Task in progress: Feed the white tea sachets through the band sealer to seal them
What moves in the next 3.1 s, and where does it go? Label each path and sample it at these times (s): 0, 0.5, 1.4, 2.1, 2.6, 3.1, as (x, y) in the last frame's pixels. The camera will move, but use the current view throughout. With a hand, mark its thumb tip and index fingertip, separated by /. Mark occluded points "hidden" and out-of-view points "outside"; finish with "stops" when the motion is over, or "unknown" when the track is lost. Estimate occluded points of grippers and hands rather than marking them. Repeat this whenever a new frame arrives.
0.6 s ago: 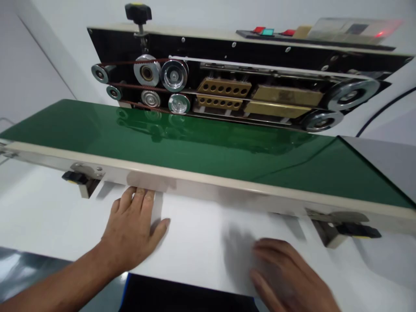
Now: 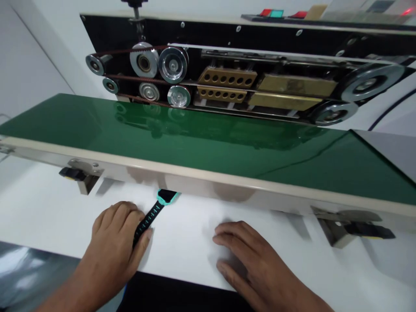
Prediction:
teal and black smartwatch: (167, 197) (173, 202) (176, 208) stops
left hand: (149, 229)/(147, 217) (181, 202)/(164, 199) (181, 210)/(171, 205) stops
right hand: (227, 262)/(215, 243) (227, 258)/(218, 246) (224, 256)/(217, 235) stops

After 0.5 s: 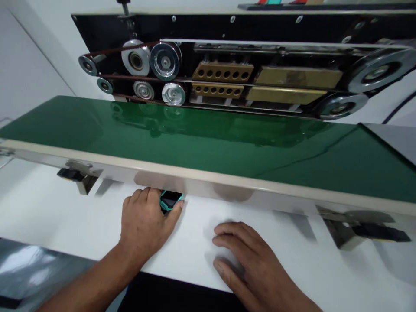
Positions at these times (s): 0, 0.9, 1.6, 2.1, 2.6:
teal and black smartwatch: (170, 201) (174, 208) stops
left hand: (179, 201)/(162, 198) (178, 210)/(169, 204) stops
right hand: (224, 259)/(215, 246) (222, 256)/(214, 235) (222, 252)/(216, 234) stops

